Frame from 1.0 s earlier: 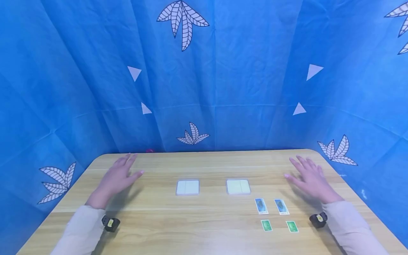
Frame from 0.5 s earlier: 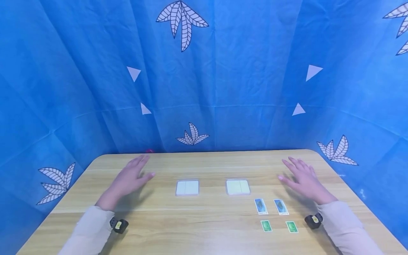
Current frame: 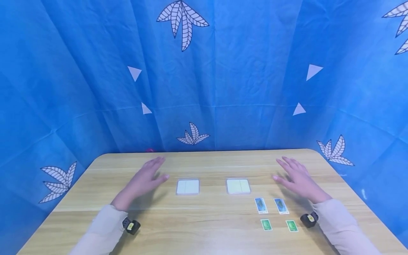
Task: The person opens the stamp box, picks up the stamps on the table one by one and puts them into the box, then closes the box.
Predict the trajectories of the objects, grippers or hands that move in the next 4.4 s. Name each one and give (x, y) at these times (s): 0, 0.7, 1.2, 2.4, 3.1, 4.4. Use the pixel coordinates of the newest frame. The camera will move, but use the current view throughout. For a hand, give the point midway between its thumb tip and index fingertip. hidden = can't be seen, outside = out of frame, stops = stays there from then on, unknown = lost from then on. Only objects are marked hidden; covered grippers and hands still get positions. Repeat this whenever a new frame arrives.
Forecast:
right hand: (274, 169) (263, 174) (258, 176) (244, 183) (245, 183) (244, 187)

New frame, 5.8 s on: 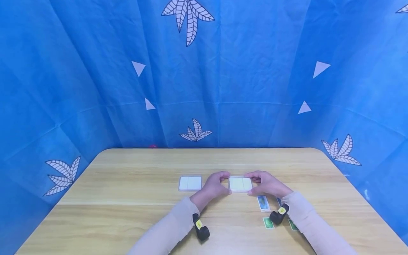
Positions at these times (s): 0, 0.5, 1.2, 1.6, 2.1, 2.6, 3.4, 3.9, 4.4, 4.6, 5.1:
clear plastic box lid: (241, 183) (241, 184) (241, 183) (241, 183) (241, 184) (242, 183) (241, 181) (242, 177) (241, 170) (240, 168) (239, 166)
right hand: (244, 185) (244, 186) (245, 186) (245, 185) (245, 185) (246, 185) (247, 183) (248, 178) (246, 169) (245, 168) (243, 166)

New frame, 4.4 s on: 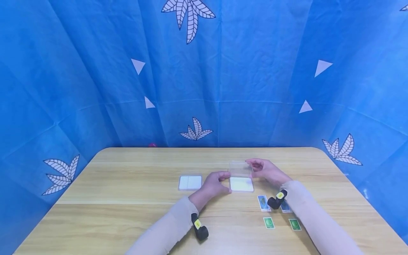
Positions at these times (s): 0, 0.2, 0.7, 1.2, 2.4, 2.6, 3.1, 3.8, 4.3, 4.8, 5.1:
left hand: (229, 184) (229, 184) (229, 184) (229, 184) (230, 179) (229, 178) (217, 169) (191, 173) (180, 176) (177, 177) (177, 179)
right hand: (246, 169) (245, 167) (243, 166) (242, 165) (244, 160) (244, 160) (236, 160) (215, 171) (202, 174) (195, 175) (195, 177)

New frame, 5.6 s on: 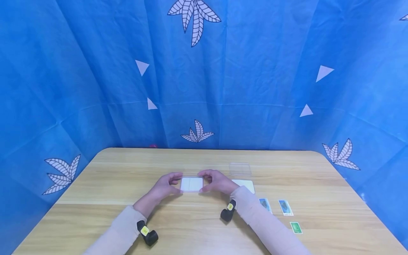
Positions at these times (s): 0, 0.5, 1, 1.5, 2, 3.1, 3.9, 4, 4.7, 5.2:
right hand: (196, 184) (194, 186) (195, 187) (194, 186) (194, 187) (194, 187) (194, 187) (195, 187) (197, 182) (198, 176)

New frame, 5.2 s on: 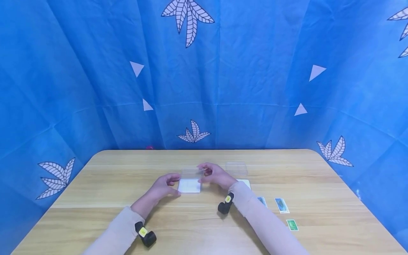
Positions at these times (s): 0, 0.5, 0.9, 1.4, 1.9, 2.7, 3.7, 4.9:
clear plastic box lid: (191, 176) (192, 171) stops
right hand: (195, 175) (195, 168) (194, 166) (194, 165) (195, 164) (199, 162) (223, 170) (262, 189)

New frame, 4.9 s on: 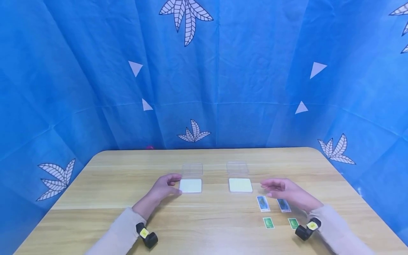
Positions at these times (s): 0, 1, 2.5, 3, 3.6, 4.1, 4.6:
right hand: (263, 190) (262, 198) (260, 201) (260, 201) (260, 200) (261, 198) (261, 197)

